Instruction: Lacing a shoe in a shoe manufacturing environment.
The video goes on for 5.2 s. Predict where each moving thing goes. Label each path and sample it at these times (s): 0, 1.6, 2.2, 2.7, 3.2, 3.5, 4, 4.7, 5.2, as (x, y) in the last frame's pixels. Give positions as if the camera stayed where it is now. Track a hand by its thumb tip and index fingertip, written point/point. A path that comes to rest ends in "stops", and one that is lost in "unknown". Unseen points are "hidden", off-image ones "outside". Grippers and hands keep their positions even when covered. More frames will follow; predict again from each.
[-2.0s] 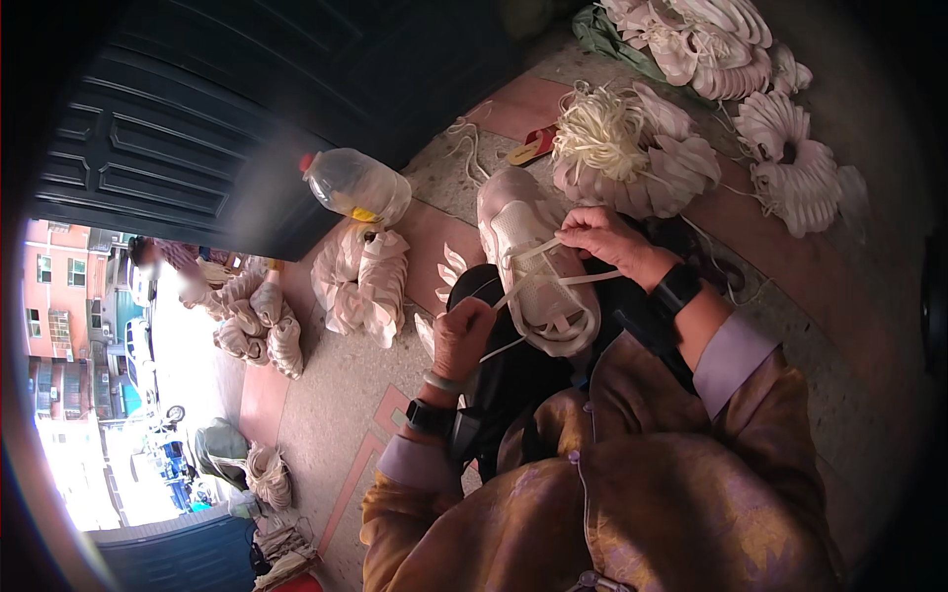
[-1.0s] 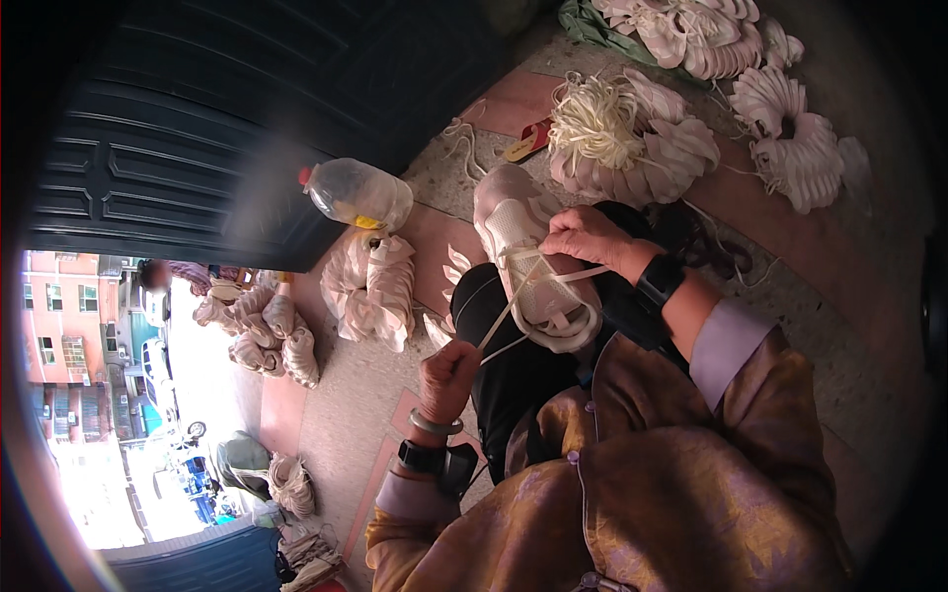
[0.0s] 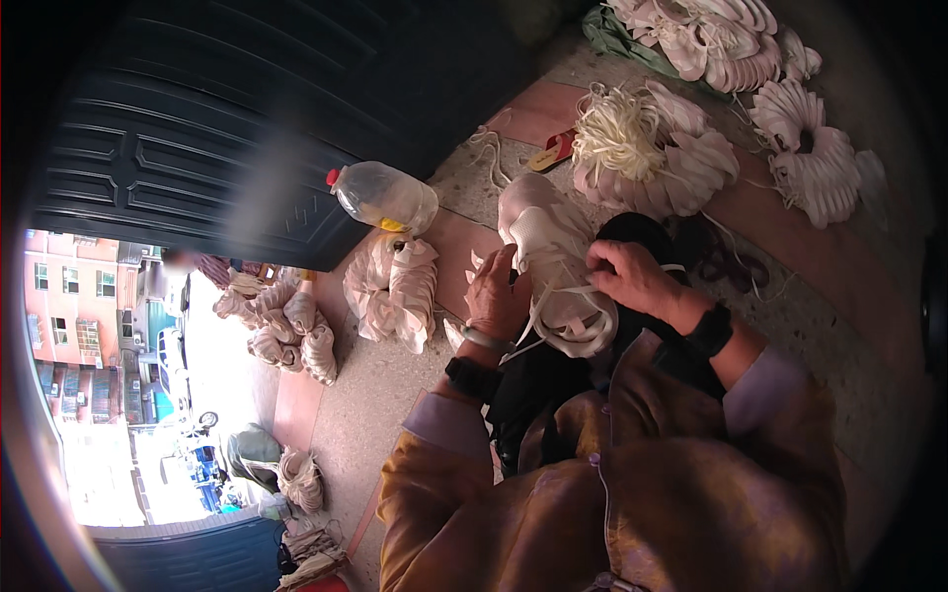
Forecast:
left hand: (524, 271)/(517, 251) (545, 275)/(538, 275) (540, 290)/(526, 289) (541, 275)/(540, 260) (542, 270)/(538, 255) (542, 252)/(537, 239) (540, 270)/(530, 264) (544, 270)/(537, 261) (530, 263)/(524, 259)
right hand: (595, 277)/(597, 269) (622, 289)/(614, 280) (653, 264)/(642, 253) (648, 279)/(647, 277) (637, 281)/(637, 277) (607, 283)/(605, 277) (622, 278)/(623, 278) (632, 284)/(628, 278) (630, 284)/(617, 268)

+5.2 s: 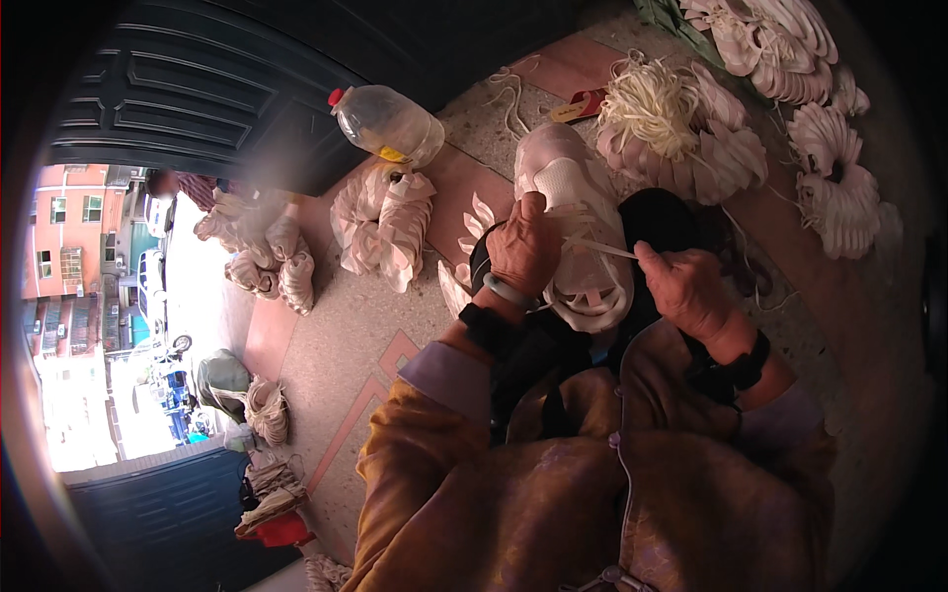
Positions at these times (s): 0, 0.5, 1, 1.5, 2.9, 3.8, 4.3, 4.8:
left hand: (545, 221)/(539, 215) (554, 242)/(547, 223) (538, 264)/(534, 263) (530, 260)/(525, 262) (525, 278)/(528, 289) (513, 230)/(512, 236) (520, 235)/(526, 245) (522, 234)/(519, 234)
right hand: (652, 267)/(642, 246) (688, 245)/(678, 231) (700, 248)/(690, 235) (705, 247)/(697, 239) (647, 258)/(649, 275) (623, 221)/(621, 222) (618, 220)/(617, 217) (617, 234)/(626, 225)

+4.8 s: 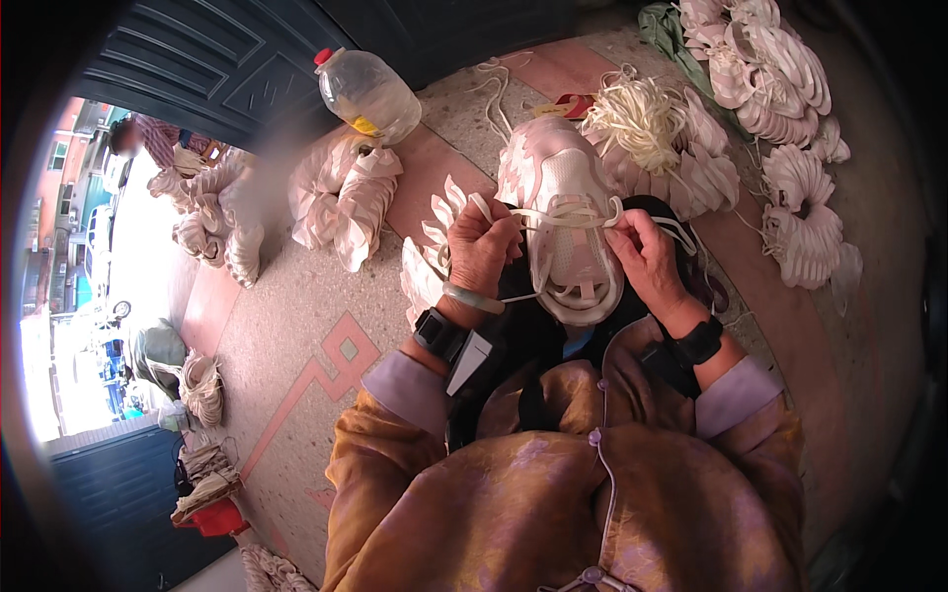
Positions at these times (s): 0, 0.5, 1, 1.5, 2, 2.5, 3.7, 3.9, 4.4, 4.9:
left hand: (516, 219)/(513, 220) (530, 221)/(530, 214) (528, 221)/(526, 212) (533, 225)/(529, 216) (538, 224)/(533, 213) (546, 259)/(522, 231) (550, 259)/(548, 232) (522, 228)/(506, 206) (509, 196)/(524, 211) (535, 197)/(547, 214)
right hand: (610, 234)/(619, 226) (613, 233)/(619, 227) (613, 234)/(619, 228) (613, 234)/(620, 228) (616, 234)/(621, 228) (613, 232)/(614, 225) (776, 323)/(776, 323) (731, 311)/(735, 302) (625, 261)/(624, 248) (741, 291)/(742, 281)

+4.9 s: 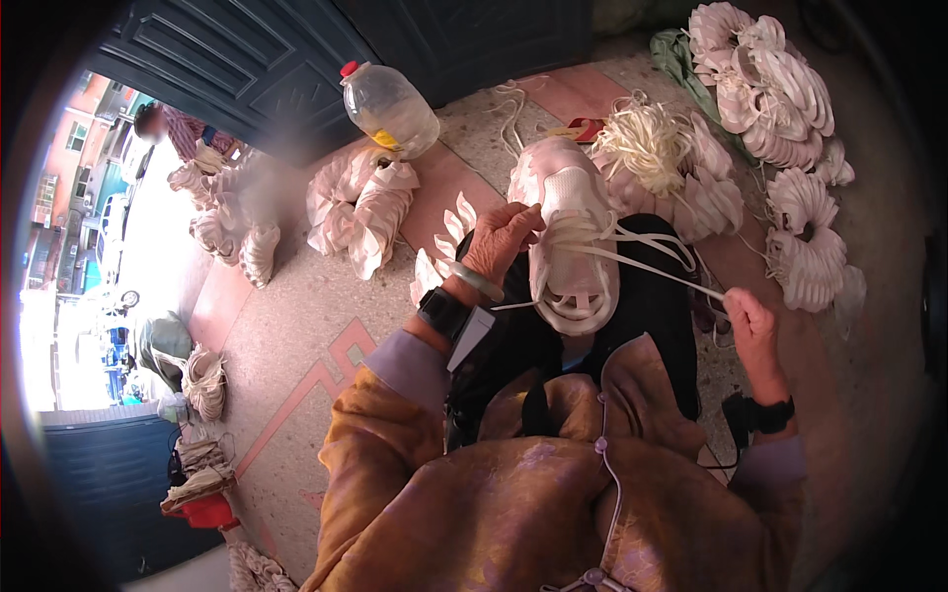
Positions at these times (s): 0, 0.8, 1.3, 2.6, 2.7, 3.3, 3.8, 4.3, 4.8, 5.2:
left hand: (536, 210)/(547, 227) (493, 218)/(503, 227) (597, 290)/(598, 275) (552, 263)/(551, 259) (552, 264)/(552, 259) (548, 266)/(550, 257) (556, 264)/(559, 257) (561, 262)/(566, 253) (563, 257)/(564, 251) (574, 259)/(574, 250)
right hand: (732, 301)/(732, 291) (701, 343)/(700, 339) (572, 307)/(573, 300) (588, 271)/(590, 263) (589, 269)/(591, 262) (583, 259)/(586, 254) (587, 258)/(587, 248) (591, 255)/(588, 247) (590, 253)/(587, 243) (593, 248)/(593, 238)

